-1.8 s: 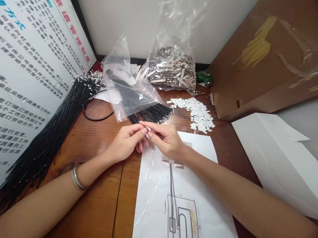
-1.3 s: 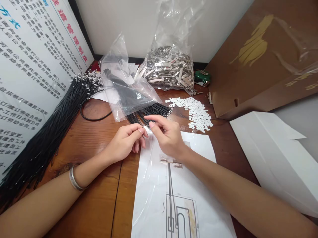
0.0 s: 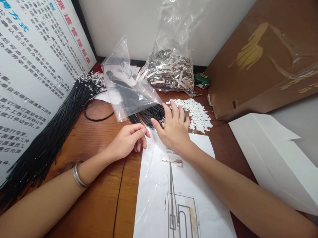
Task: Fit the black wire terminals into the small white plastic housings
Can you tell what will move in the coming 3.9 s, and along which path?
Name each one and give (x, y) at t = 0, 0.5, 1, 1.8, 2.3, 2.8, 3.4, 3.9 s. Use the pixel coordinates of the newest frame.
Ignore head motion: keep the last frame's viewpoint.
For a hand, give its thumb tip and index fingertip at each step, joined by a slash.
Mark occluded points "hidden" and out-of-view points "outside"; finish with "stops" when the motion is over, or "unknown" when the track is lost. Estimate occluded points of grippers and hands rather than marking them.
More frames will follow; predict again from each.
thin black wire with metal terminal: (123, 170) (122, 170) (123, 171) (122, 171) (122, 172) (123, 172) (124, 169) (129, 166)
small white plastic housing: hidden hidden hidden hidden (169, 121) (158, 121) (147, 124) (147, 126)
left hand: (148, 129)/(148, 138) (148, 130)/(148, 138) (149, 130)/(148, 138) (148, 131)/(148, 139) (147, 131)/(148, 139) (147, 130)/(148, 138) (148, 129)/(148, 137) (143, 120)/(144, 126)
right hand: (153, 119)/(162, 105) (155, 117)/(165, 103) (153, 119)/(162, 104) (167, 129)/(161, 108) (168, 125)/(169, 125) (160, 121)/(157, 124) (148, 126)/(146, 121) (146, 128)/(148, 123)

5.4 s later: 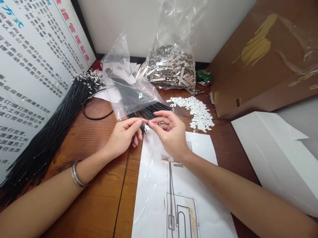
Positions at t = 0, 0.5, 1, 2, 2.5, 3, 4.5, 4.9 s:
thin black wire with metal terminal: (126, 165) (124, 165) (120, 165) (120, 167) (116, 168) stops
left hand: (146, 119)/(149, 123) (147, 121)/(150, 124) (147, 123)/(147, 131) (148, 125)/(147, 136) (149, 125)/(147, 132) (149, 127)/(147, 134) (148, 128)/(146, 135) (146, 129)/(147, 135)
right hand: (148, 122)/(154, 114) (150, 120)/(162, 106) (146, 123)/(156, 110) (148, 123)/(157, 108) (150, 122)/(153, 108) (149, 124)/(151, 110) (148, 124)/(150, 113) (148, 124)/(150, 113)

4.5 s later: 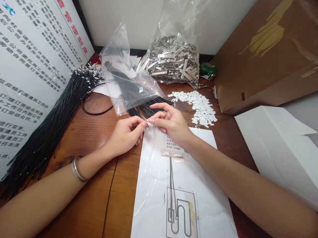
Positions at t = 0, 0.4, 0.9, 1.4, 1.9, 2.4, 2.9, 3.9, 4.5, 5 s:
left hand: (148, 124)/(146, 131) (147, 124)/(147, 131) (147, 125)/(146, 132) (147, 127)/(146, 134) (149, 122)/(147, 129) (147, 121)/(145, 129) (149, 122)/(146, 125) stops

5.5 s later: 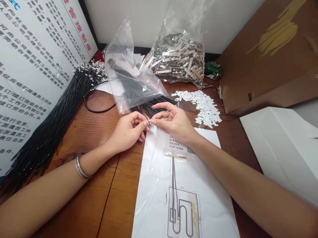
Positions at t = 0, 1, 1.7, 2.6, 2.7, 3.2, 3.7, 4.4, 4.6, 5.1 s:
thin black wire with metal terminal: (117, 165) (111, 169) (111, 169) (112, 169) (113, 169) (121, 164) (120, 166) stops
small white plastic housing: (150, 122) (152, 131) (152, 132) (153, 128) (152, 123) (150, 118) stops
left hand: (148, 122)/(147, 125) (152, 131)/(150, 134) (152, 131)/(150, 134) (152, 128)/(150, 130) (152, 125)/(149, 128) (151, 119)/(148, 121) stops
right hand: (149, 122)/(152, 109) (152, 133)/(158, 116) (151, 134)/(158, 116) (152, 128)/(159, 113) (153, 124)/(158, 111) (150, 122)/(146, 114) (151, 123)/(143, 112) (150, 123)/(142, 111) (150, 123)/(142, 112) (150, 121)/(140, 118)

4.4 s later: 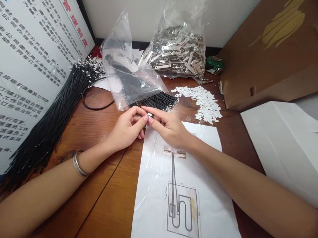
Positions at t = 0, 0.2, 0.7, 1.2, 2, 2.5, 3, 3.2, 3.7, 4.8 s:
thin black wire with metal terminal: (120, 162) (119, 163) (119, 163) (125, 165) (129, 159) (104, 137) (56, 113) hidden hidden hidden
left hand: (151, 117)/(146, 120) (152, 116)/(146, 119) (152, 117)/(147, 120) (155, 123)/(152, 132) (153, 125)/(157, 127) (141, 107)/(143, 123) (67, 93)/(82, 91) (68, 91)/(82, 86) (141, 109)/(139, 120) (145, 127)/(138, 125)
right hand: (149, 120)/(140, 108) (148, 120)/(140, 108) (149, 118)/(138, 115) (161, 104)/(152, 101) (157, 104)/(155, 113) (159, 104)/(154, 112) (152, 108)/(149, 116) (152, 109)/(149, 117) (148, 121)/(148, 121) (150, 125)/(151, 125)

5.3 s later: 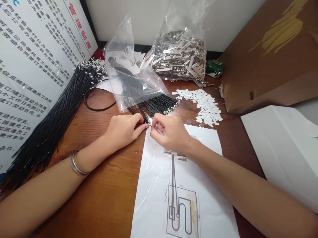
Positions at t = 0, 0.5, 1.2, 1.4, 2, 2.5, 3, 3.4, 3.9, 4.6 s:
thin black wire with metal terminal: hidden (143, 119) (143, 114) (143, 116) (143, 115) (144, 118) (145, 120) (145, 120) (145, 118) (154, 117)
left hand: (146, 125)/(139, 124) (143, 126)/(138, 121) (145, 121)/(148, 120) (145, 123)/(145, 120) (148, 127)/(136, 128) (145, 124)/(137, 125) (146, 123)/(135, 124) (144, 121)/(136, 121) (141, 118)/(134, 121) (144, 119)/(145, 109)
right hand: (154, 130)/(157, 131) (153, 134)/(154, 134) (154, 127)/(141, 112) (154, 128)/(139, 117) (153, 126)/(143, 117) (151, 126)/(143, 126) (154, 125)/(147, 126) (153, 125)/(147, 128) (153, 125)/(147, 127) (160, 122)/(153, 115)

